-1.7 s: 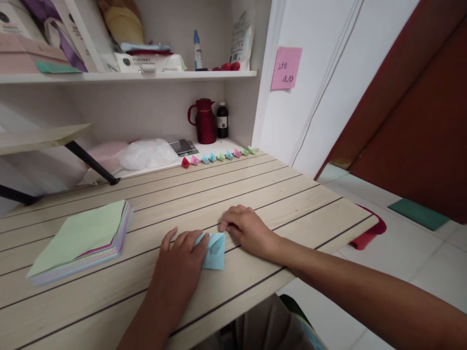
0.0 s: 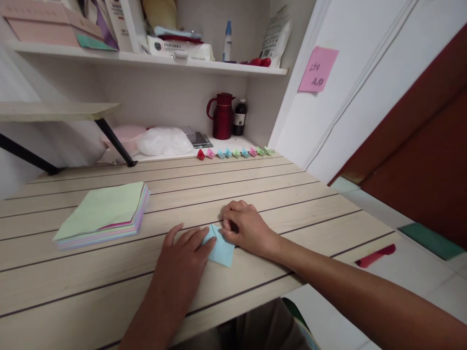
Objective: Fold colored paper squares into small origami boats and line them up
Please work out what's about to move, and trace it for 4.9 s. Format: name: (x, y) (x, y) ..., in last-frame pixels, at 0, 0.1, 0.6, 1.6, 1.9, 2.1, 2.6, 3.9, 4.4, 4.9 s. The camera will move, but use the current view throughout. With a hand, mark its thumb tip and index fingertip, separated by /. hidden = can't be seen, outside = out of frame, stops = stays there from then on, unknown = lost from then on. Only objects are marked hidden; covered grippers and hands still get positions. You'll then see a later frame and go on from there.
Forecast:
light blue folded paper: (220, 246) (221, 246) (220, 246) (222, 324) (250, 293) (250, 293) (231, 276) (232, 277) (239, 272) (235, 271)
left hand: (205, 250)/(218, 244) (204, 249)/(219, 240) (197, 252)/(222, 241) (171, 327)/(192, 295) (219, 338)/(203, 267) (237, 286)/(227, 289) (225, 251)/(217, 259) (210, 283)/(210, 284) (223, 313)/(245, 284) (224, 316)/(233, 286)
right hand: (224, 231)/(230, 231) (224, 230)/(227, 225) (235, 262)/(224, 222) (239, 327)/(218, 321) (246, 300)/(242, 292) (250, 301)/(236, 283) (256, 329)/(235, 278) (241, 277)/(240, 261) (272, 269)/(253, 246) (253, 309)/(242, 278)

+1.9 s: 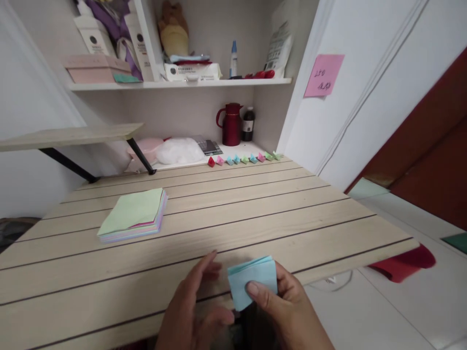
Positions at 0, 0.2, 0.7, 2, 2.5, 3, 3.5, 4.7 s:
light blue folded paper: (252, 281) (251, 280) (238, 270) (239, 270) (246, 268) (242, 267) (242, 261) (221, 198)
left hand: (226, 312)/(213, 259) (240, 273)/(233, 278) (232, 248)/(226, 256) (220, 274)/(220, 275) (231, 301)/(250, 278) (232, 303)/(240, 279) (222, 264)/(209, 235) (218, 194)/(219, 197)
right hand: (248, 285)/(245, 281) (249, 284)/(240, 273) (259, 314)/(241, 270) (247, 271)/(246, 258) (275, 266)/(258, 245) (257, 300)/(247, 272) (247, 255)/(254, 262) (218, 190)/(225, 198)

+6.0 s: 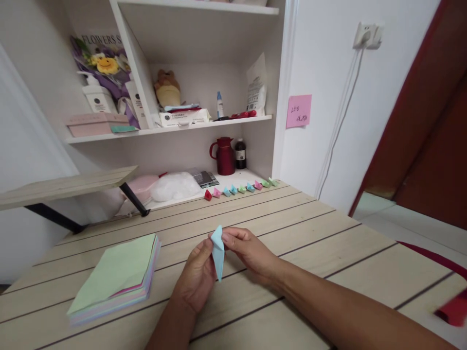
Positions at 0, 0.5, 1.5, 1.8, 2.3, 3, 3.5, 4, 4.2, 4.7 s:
light blue folded paper: (218, 252) (215, 248) (213, 249) (213, 247) (221, 248) (224, 253) (219, 264) (219, 275) (219, 280) (219, 284)
left hand: (215, 239)/(218, 240) (213, 238)/(216, 238) (211, 234)/(221, 241) (212, 236)/(220, 241) (218, 239)/(217, 240) (222, 243)/(223, 247) (209, 260)/(206, 256) (209, 272)/(215, 268) (204, 283)/(212, 283) (202, 300)/(214, 285)
right hand: (222, 237)/(214, 244) (216, 243)/(210, 241) (215, 255)/(206, 238) (214, 254)/(205, 239) (219, 251)/(214, 235) (226, 253)/(224, 246) (226, 261)/(224, 257) (222, 270)/(220, 263) (227, 274)/(222, 264) (229, 286)/(219, 288)

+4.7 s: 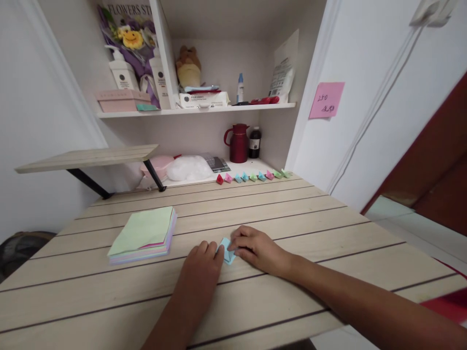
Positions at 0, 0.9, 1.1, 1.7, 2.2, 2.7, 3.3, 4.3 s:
left hand: (213, 261)/(223, 251) (219, 256)/(225, 254) (218, 253)/(223, 256) (221, 251)/(225, 254) (222, 244)/(222, 252) (222, 240)/(221, 246) (220, 242)/(219, 245) (213, 247)/(224, 239)
right hand: (237, 253)/(228, 253) (237, 256)/(231, 251) (235, 255)/(231, 250) (233, 248)/(234, 247) (231, 240)/(236, 243) (232, 237)/(237, 239) (230, 235)/(237, 239) (233, 241)/(228, 244)

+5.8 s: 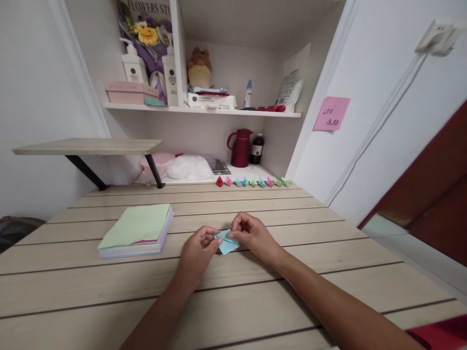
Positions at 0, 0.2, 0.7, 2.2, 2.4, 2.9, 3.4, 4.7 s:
light blue folded paper: (227, 242) (224, 241) (227, 235) (229, 236) (224, 240) (220, 232) (220, 237) (219, 236)
left hand: (223, 240)/(221, 234) (223, 241)/(222, 240) (221, 238)/(222, 240) (229, 240)/(224, 235) (225, 235)/(222, 239) (228, 239)/(223, 236) (223, 238)/(218, 245) (224, 238)/(216, 247)
right hand: (227, 234)/(236, 232) (228, 237)/(233, 234) (229, 235)/(225, 219) (231, 228)/(235, 232) (228, 234)/(231, 236) (228, 236)/(233, 238) (225, 241)/(228, 227) (232, 229)/(232, 233)

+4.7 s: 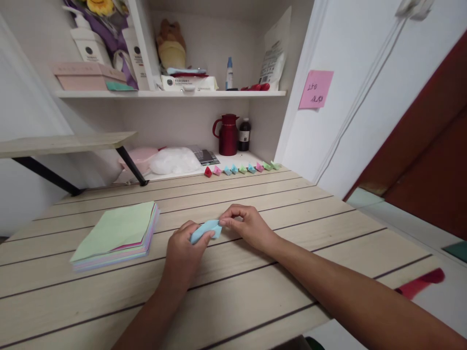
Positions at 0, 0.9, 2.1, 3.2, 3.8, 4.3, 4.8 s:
light blue folded paper: (207, 230) (205, 222) (213, 220) (219, 238) (218, 234) (218, 234) (217, 243)
left hand: (212, 231)/(205, 242) (204, 227)/(196, 218) (204, 230)/(205, 228) (214, 248)/(215, 244) (211, 236)/(214, 234) (211, 237)/(215, 241) (210, 250)/(215, 253)
right hand: (220, 221)/(221, 225) (223, 220)/(223, 224) (229, 220)/(227, 226) (230, 234)/(226, 235) (220, 229)/(219, 230) (222, 233)/(220, 234) (229, 245)/(224, 244)

